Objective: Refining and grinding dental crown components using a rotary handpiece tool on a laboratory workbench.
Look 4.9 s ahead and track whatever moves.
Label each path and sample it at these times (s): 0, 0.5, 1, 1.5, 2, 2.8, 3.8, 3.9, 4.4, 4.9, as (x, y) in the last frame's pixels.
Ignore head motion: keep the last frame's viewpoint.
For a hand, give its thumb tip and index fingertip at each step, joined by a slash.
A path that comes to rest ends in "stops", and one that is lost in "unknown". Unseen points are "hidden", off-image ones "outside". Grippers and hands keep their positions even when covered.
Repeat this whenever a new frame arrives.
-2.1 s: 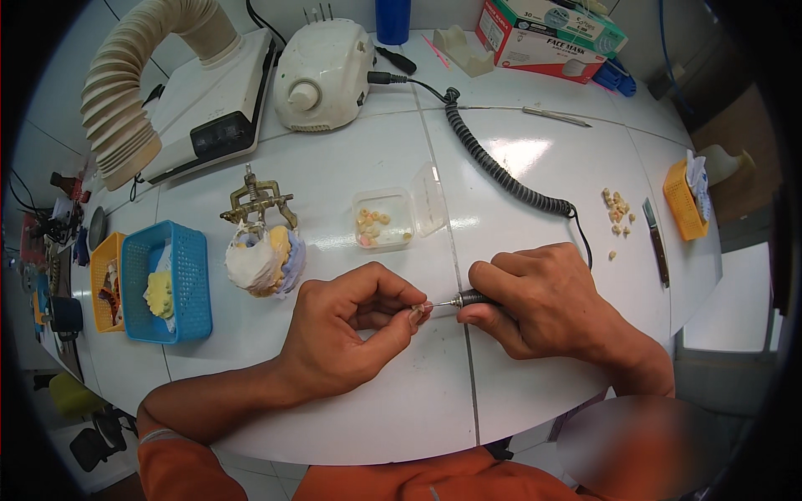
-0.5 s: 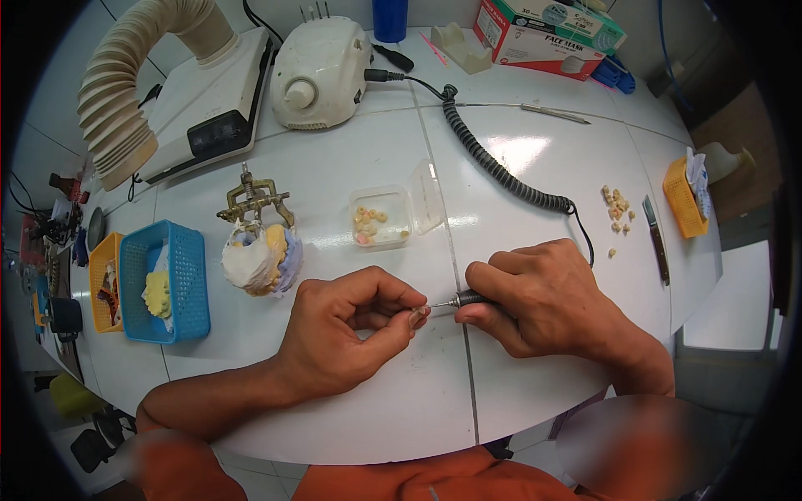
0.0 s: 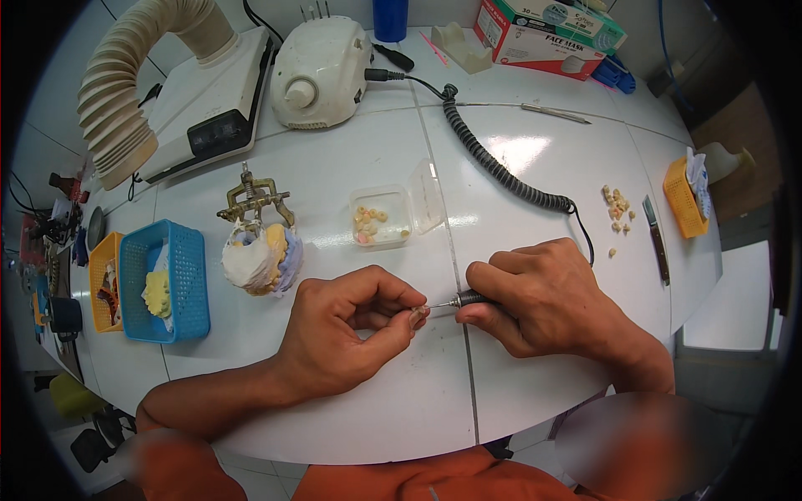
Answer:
rotary dental handpiece: (467, 298) (468, 299) (468, 299) (468, 298) (469, 297) (470, 299) (473, 293) (470, 292) (456, 290) (444, 292)
small ivory dental crown: (419, 309) (419, 309) (419, 308) (420, 308) (419, 308) (423, 308) (417, 305) (413, 300) (400, 293) (397, 298)
right hand: (460, 316)/(493, 294) (461, 316)/(494, 294) (462, 317)/(494, 295) (461, 317)/(493, 295) (461, 314)/(492, 293) (462, 314)/(493, 293) (464, 314)/(493, 290) (462, 312)/(491, 289) (451, 309)/(479, 283) (444, 309)/(479, 289)

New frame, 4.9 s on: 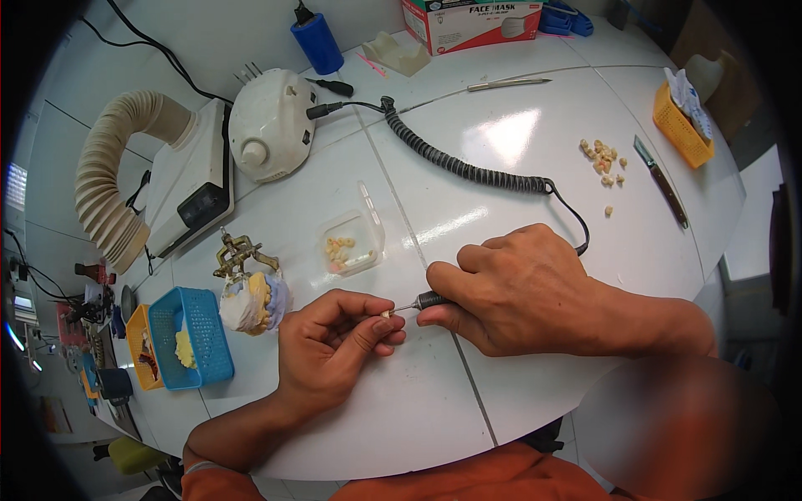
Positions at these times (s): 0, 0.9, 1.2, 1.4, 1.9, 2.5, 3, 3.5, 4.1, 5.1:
left hand: (381, 319)/(386, 306) (383, 318)/(380, 305) (386, 320)/(384, 306) (388, 322)/(387, 305) (389, 321)/(388, 308) (393, 320)/(393, 301) (397, 324)/(401, 303) stops

